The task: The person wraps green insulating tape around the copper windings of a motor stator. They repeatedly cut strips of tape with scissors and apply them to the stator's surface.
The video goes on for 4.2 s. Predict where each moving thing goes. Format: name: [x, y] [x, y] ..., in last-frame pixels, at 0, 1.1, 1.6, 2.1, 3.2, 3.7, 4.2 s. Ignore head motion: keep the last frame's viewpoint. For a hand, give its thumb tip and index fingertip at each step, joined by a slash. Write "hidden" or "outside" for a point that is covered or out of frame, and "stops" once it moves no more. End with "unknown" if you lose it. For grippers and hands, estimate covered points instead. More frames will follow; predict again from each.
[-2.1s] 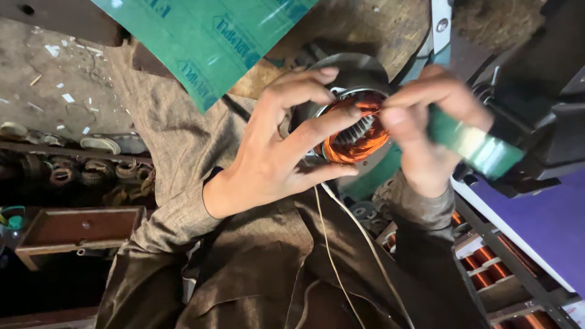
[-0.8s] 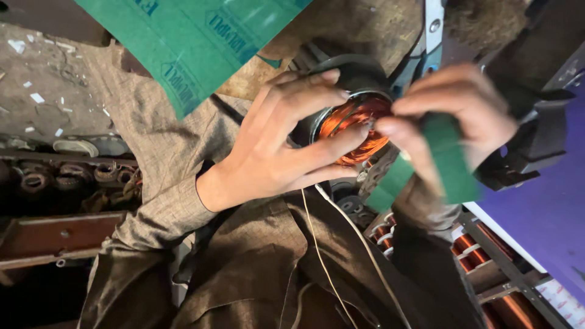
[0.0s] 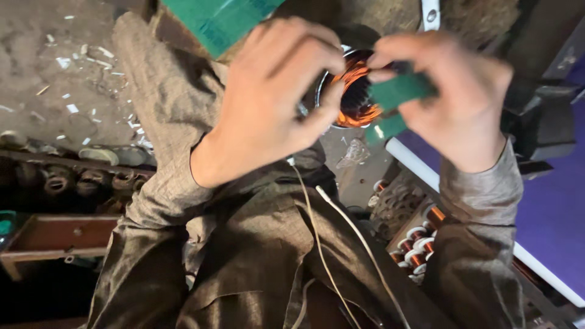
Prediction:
motor stator with copper windings: [352, 88] [356, 98] [348, 92] [355, 87] hidden hidden [375, 104]
long green insulating strip: [400, 93] [432, 91] [392, 132] [411, 112] hidden hidden [413, 132]
left hand: [329, 83]/[322, 67] [340, 117]/[356, 91] [333, 148]/[323, 63] [324, 131]/[308, 64] unknown
right hand: [381, 74]/[401, 47] [450, 84]/[428, 83] [406, 67]/[418, 58] [411, 66]/[407, 56] unknown

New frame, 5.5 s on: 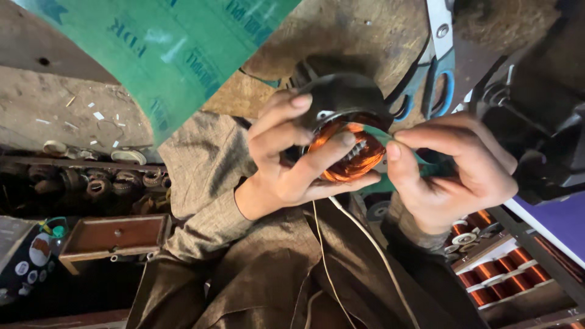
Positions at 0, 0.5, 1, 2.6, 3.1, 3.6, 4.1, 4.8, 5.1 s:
motor stator with copper windings: [347, 142] [347, 136] [344, 137] hidden hidden [350, 166] [368, 148] [372, 157] [330, 184]
long green insulating strip: [422, 166] [438, 169] [431, 172] [443, 158] [441, 147] [448, 124] [442, 143] [442, 144] [421, 191]
right hand: [389, 135]/[409, 129] [408, 142]/[419, 121] [406, 146]/[411, 134] [404, 151]/[415, 147] [410, 150]/[418, 151] [422, 140]/[435, 140] [420, 157]/[437, 150] [418, 142]/[431, 151] [399, 200]/[408, 195]

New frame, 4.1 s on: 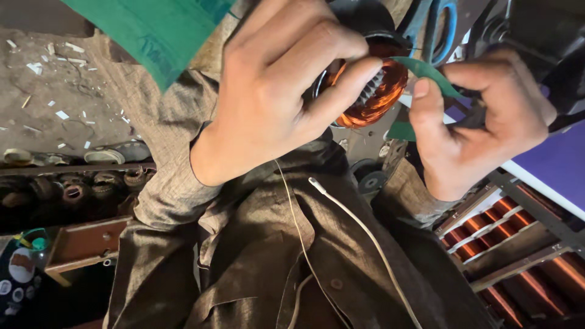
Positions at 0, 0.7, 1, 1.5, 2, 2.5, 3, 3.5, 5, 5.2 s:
motor stator with copper windings: [364, 82] [369, 92] [307, 101] stops
long green insulating strip: [443, 84] [444, 84] [422, 139] [440, 128] [540, 59] outside [483, 130] stops
blue-handled scissors: [433, 26] [433, 26] [433, 26] [390, 5] [332, 98] [330, 36] [350, 39] [326, 50] [331, 57] [333, 57]
short green insulating piece: hidden hidden hidden hidden hidden hidden [360, 42] [316, 56] [274, 78] [288, 81]
left hand: [358, 69]/[346, 53] [360, 88]/[344, 75] [385, 181]/[384, 143] [372, 151]/[372, 138] [399, 117]/[390, 95] [403, 30]/[389, 27] [408, 72]/[382, 41] [353, 72]/[350, 55] [272, 85]/[275, 71] [285, 88]/[284, 79]
right hand: [423, 94]/[442, 84] [419, 79]/[435, 89] [402, 150]/[411, 144] [399, 28]/[442, 1] [330, 140]/[325, 139] [315, 128]/[323, 118] [333, 128]/[331, 116] [313, 137]/[318, 116] [315, 131]/[326, 130] [315, 129]/[331, 130]

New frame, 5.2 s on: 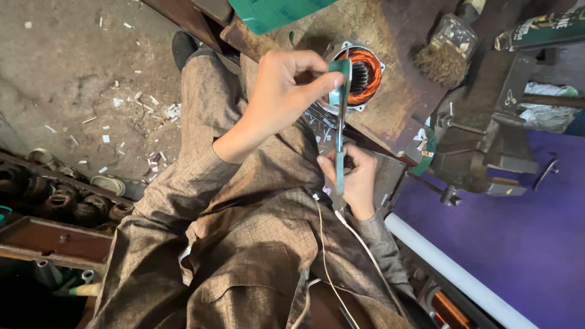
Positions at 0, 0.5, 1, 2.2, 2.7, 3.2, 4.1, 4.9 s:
motor stator with copper windings: [357, 78] [357, 78] [357, 78] [357, 78] [357, 78] [357, 78] [370, 79] [367, 80]
blue-handled scissors: [340, 133] [367, 99] [368, 93] [324, 127] [330, 127] [426, 118] [412, 81] [412, 81]
short green insulating piece: [339, 79] [299, 122] [300, 98] [299, 74] [302, 74] [311, 87] [391, 70] [371, 63]
left hand: [339, 78]/[336, 81] [307, 134]/[301, 119] [307, 111]/[307, 112] [311, 85]/[311, 88] [309, 90]/[307, 95] [319, 107]/[315, 102] [341, 74]/[328, 63] [336, 62]/[326, 58]
right hand: [322, 158]/[332, 164] [319, 132]/[327, 116] [319, 112]/[332, 108] [311, 157]/[317, 154] [323, 159]/[332, 159] [381, 148]/[392, 131] [403, 68]/[406, 59] [384, 67]/[384, 51]

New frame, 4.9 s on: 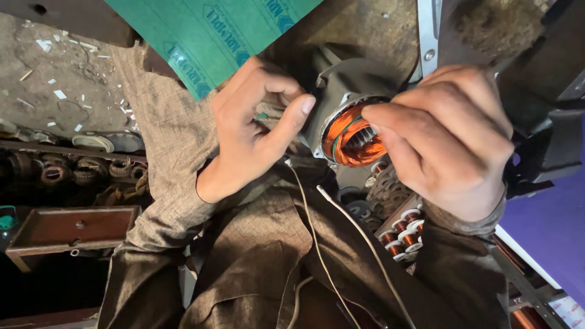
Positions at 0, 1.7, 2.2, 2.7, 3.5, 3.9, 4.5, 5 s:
motor stator with copper windings: [355, 126] [363, 138] [363, 134] [364, 129] [365, 120] [378, 110] [369, 112] [352, 92]
short green insulating piece: [358, 121] hidden hidden [403, 141] [391, 113] hidden hidden hidden
left hand: [309, 97]/[293, 93] [382, 126]/[381, 114] [376, 119]/[384, 111] unknown
right hand: [378, 119]/[376, 108] [406, 130]/[412, 126] [405, 152]/[414, 145] [416, 152]/[428, 141] [394, 124]/[418, 103] [421, 108]/[425, 83] [411, 99]/[440, 80] [454, 118]/[471, 114]

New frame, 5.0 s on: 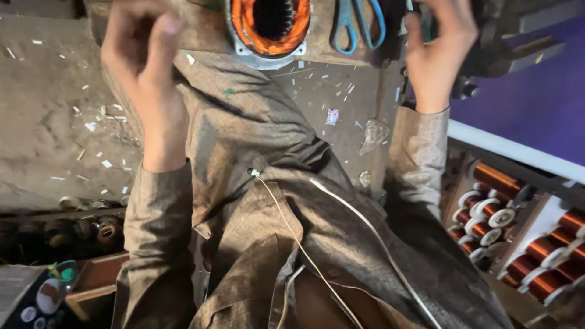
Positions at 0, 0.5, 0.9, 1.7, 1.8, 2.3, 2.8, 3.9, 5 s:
motor stator with copper windings: [270, 20] [261, 30] [260, 39] [270, 54] [268, 53] [265, 53] [262, 48] [289, 34] [300, 45]
long green insulating strip: hidden outside outside [303, 4] [298, 5] [272, 8] outside [315, 4] [331, 80]
left hand: [179, 31]/[159, 16] [276, 85]/outside [302, 92]/outside [292, 96]/[258, 57] [293, 98]/[244, 53] [283, 94]/[227, 34] [275, 84]/[230, 27] [300, 90]/outside [329, 82]/outside
right hand: [408, 12]/outside outside outside [309, 11]/outside [308, 18]/outside [285, 21]/outside [264, 10]/outside [322, 13]/[328, 2] [322, 22]/[336, 16]

